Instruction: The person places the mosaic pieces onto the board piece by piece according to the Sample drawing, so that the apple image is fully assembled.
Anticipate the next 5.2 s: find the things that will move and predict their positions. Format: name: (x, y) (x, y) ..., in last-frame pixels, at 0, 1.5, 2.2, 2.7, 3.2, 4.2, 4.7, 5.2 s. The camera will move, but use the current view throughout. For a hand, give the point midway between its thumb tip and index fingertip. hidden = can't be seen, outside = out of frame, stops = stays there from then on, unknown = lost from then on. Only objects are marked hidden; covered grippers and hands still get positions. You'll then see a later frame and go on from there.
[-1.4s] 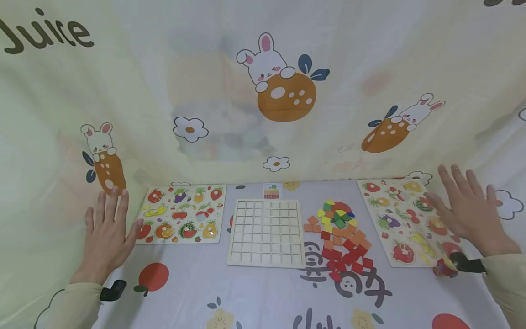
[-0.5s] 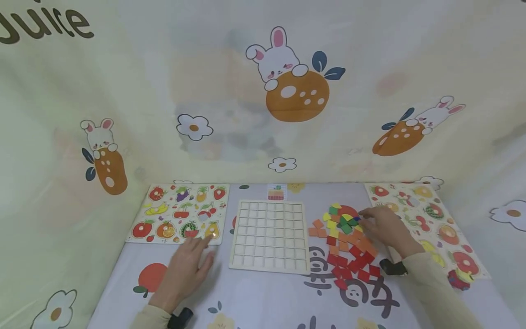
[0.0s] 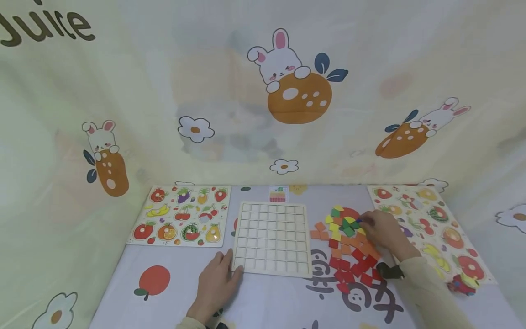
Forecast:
blue semicircle mosaic piece: (356, 225) (347, 206) (324, 205) (284, 209) (265, 216) stops
right hand: (363, 221) (354, 206) (328, 203) (289, 208) (272, 215) (274, 213) (329, 206) (347, 222)

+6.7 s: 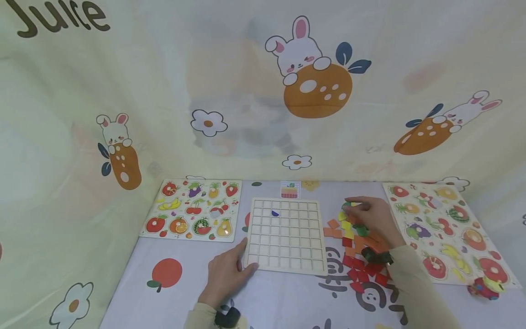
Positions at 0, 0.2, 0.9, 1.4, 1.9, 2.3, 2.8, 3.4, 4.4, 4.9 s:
green quarter-circle mosaic piece: (346, 207) (336, 204) (289, 204) stops
green square mosaic piece: (362, 231) (362, 231) (362, 231) (362, 231) (362, 231) (362, 231) (362, 231) (362, 231) (362, 228) (358, 214)
right hand: (350, 203) (341, 202) (296, 202) (294, 202) (294, 204) (318, 199) (369, 214) (376, 225) (369, 232) (360, 212)

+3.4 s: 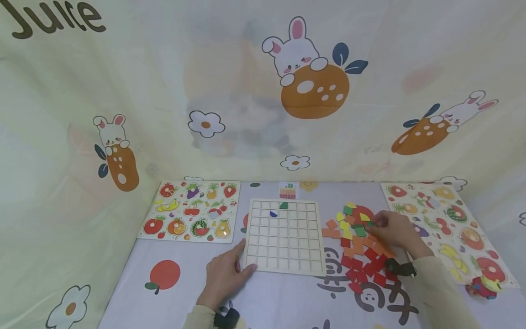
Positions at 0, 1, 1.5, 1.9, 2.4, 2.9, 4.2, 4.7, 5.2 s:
green square mosaic piece: (360, 231) (360, 229) (356, 215) (324, 202) (293, 205) stops
green quarter-circle mosaic piece: (369, 225) (369, 225) (369, 225) (369, 225) (369, 225) (369, 225) (369, 225) (367, 222) (355, 208)
right hand: (375, 225) (367, 232) (358, 212) (331, 201) (302, 202) (301, 205) (374, 224) (372, 219) (358, 205)

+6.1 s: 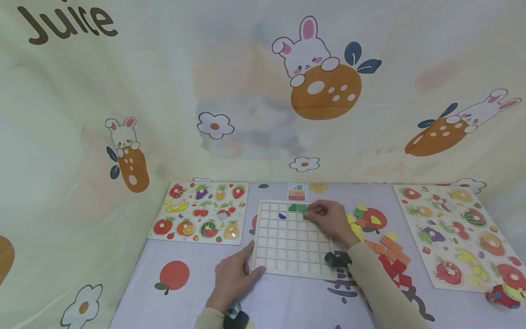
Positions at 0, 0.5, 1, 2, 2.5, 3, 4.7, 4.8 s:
green quarter-circle mosaic piece: (359, 213) (359, 213) (359, 213) (358, 213) (357, 212) (358, 213) (292, 215) (292, 215)
right hand: (313, 210) (310, 213) (310, 212) (352, 203) (361, 209) (361, 212) (301, 215) (301, 214)

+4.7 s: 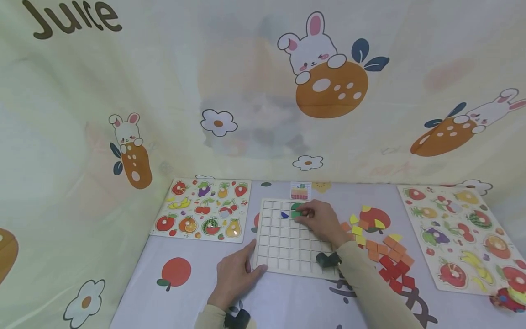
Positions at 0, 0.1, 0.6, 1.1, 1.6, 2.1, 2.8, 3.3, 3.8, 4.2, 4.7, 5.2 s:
yellow mosaic piece: (366, 208) (366, 208) (366, 208) (366, 209) (366, 209) (360, 211) (356, 198) (329, 200) (296, 207) (275, 214) (265, 222) (266, 221)
right hand: (303, 214) (303, 213) (304, 212) (347, 202) (370, 207) (367, 212) (357, 196) (332, 198) (302, 205) (282, 212) (273, 220) (273, 219)

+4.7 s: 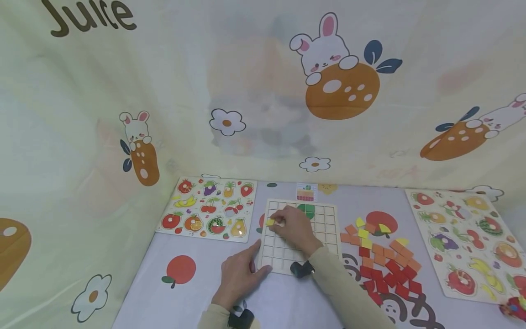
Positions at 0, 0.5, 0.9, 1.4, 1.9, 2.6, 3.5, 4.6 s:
yellow mosaic piece: (363, 234) (363, 234) (363, 234) (363, 233) (363, 232) (364, 231) (365, 232) (292, 221)
right hand: (279, 221) (279, 220) (286, 218) (349, 221) (368, 232) (369, 231) (369, 233) (300, 219)

